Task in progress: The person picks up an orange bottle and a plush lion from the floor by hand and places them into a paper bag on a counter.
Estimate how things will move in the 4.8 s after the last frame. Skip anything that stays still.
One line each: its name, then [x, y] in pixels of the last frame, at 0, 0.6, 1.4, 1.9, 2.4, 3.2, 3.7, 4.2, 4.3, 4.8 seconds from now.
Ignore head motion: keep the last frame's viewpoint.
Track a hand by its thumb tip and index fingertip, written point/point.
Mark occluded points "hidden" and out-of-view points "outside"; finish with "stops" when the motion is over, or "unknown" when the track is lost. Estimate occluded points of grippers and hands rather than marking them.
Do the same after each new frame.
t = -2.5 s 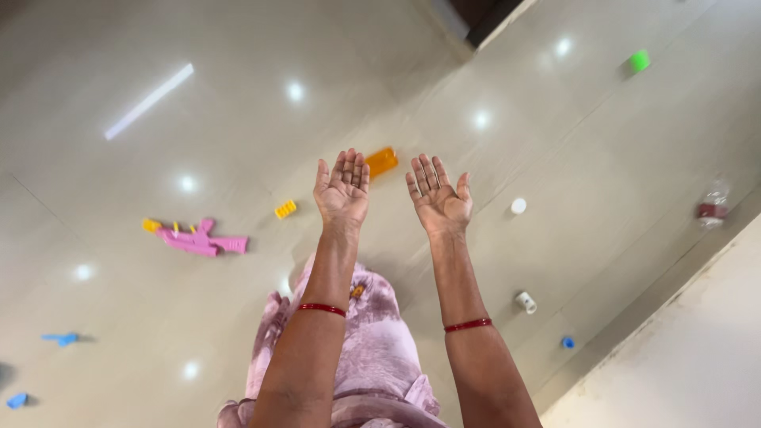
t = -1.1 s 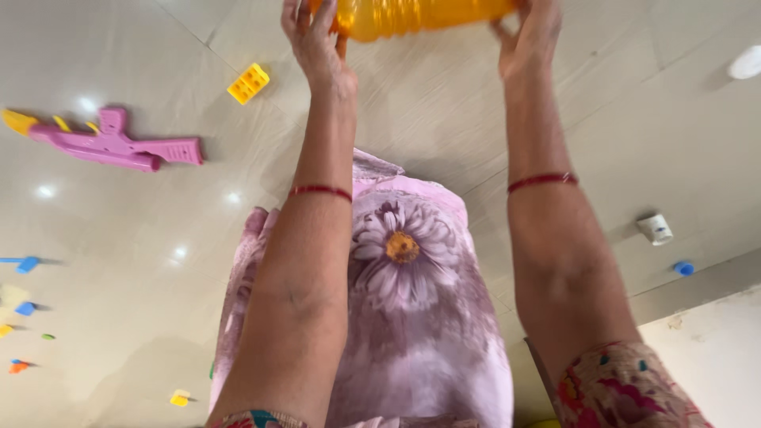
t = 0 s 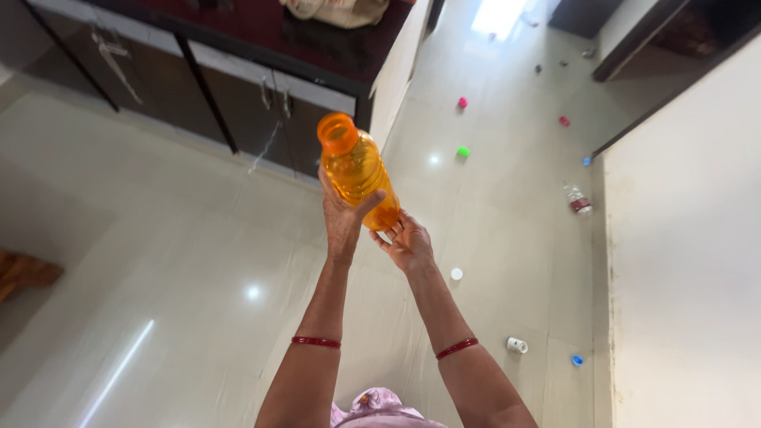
orange plastic bottle: [359, 176] [468, 122] [605, 76] [625, 10] outside outside outside outside outside outside
left hand: [386, 190]/[335, 152] [492, 137]/[445, 89] [608, 65]/[572, 47] [621, 31]/[606, 3] [634, 7]/outside outside outside outside outside outside
right hand: [405, 212]/[394, 207] [505, 133]/[487, 125] [620, 79]/[605, 68] [640, 14]/[632, 12] [649, 5]/[646, 2] outside outside outside outside outside

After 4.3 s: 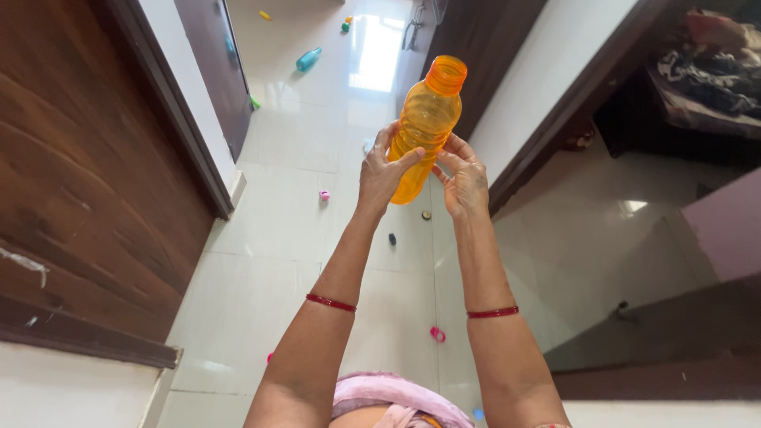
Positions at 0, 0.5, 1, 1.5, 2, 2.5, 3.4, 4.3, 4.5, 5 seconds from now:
orange plastic bottle: [424, 128] [392, 53] outside outside outside outside outside outside outside outside
left hand: [423, 153]/[397, 123] [387, 67]/[370, 53] [354, 3]/outside outside outside outside outside outside outside outside
right hand: [440, 151]/[443, 133] [408, 70]/[406, 58] [374, 11]/outside outside outside outside outside outside outside outside

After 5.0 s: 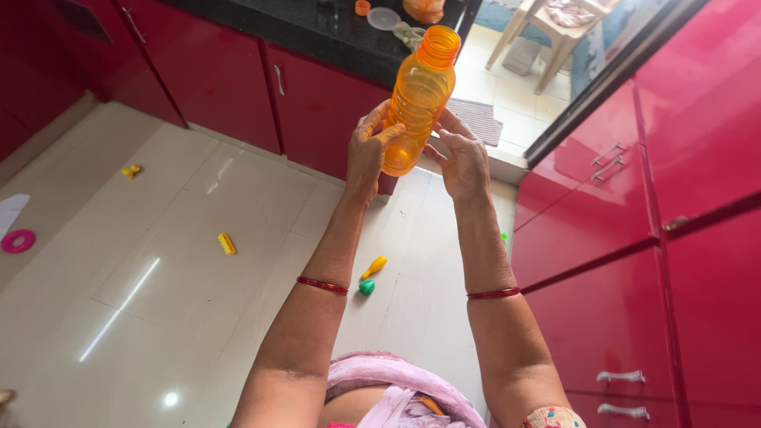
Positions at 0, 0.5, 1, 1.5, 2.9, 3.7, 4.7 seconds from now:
orange plastic bottle: [419, 101] [406, 43] outside outside outside hidden hidden
left hand: [401, 126]/[392, 104] [395, 64]/[385, 47] outside outside outside outside outside
right hand: [443, 136]/[437, 107] [427, 73]/[424, 50] outside outside outside [85, 26]/[42, 47] outside

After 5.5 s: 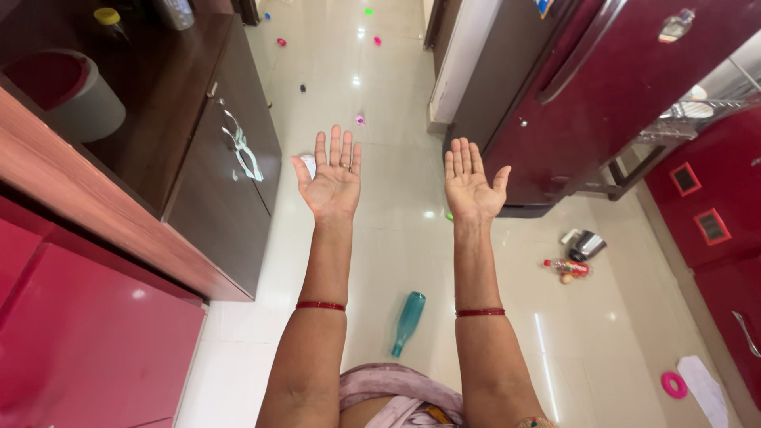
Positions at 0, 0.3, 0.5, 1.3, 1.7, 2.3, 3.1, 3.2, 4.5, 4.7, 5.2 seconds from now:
left hand: [290, 155]/[323, 131] [271, 127]/[301, 107] [277, 87]/[305, 71] outside outside outside outside outside outside outside outside
right hand: [510, 164]/[470, 141] [478, 132]/[442, 114] [472, 99]/[438, 83] [459, 0]/outside outside outside outside outside outside outside outside

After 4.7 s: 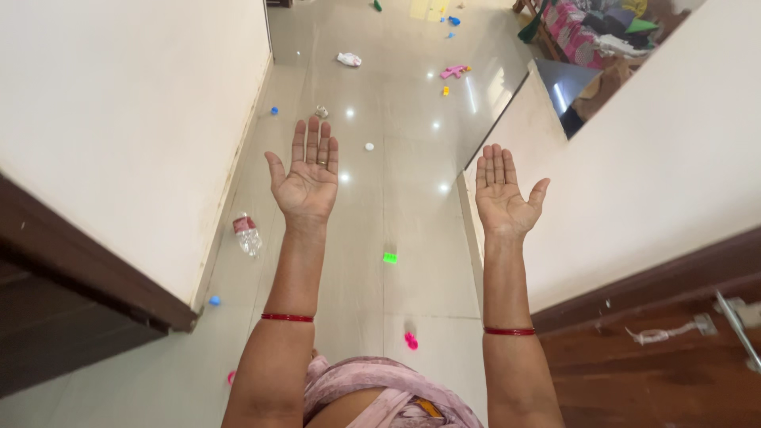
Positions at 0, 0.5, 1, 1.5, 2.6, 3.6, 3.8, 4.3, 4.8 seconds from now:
left hand: [263, 150]/[302, 122] [272, 64]/[302, 45] outside outside outside outside outside outside outside
right hand: [549, 177]/[505, 149] [495, 112]/[464, 91] [494, 39]/[469, 22] [492, 10]/outside outside outside outside outside outside

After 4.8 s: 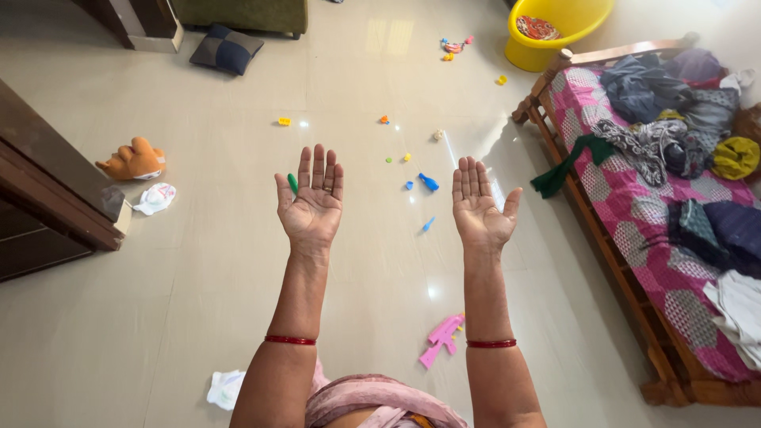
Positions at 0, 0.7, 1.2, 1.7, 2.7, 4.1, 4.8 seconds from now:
left hand: [276, 171]/[306, 149] [266, 31]/[291, 17] outside outside outside outside outside
right hand: [521, 187]/[479, 163] [461, 65]/[433, 52] [470, 9]/outside outside outside outside outside

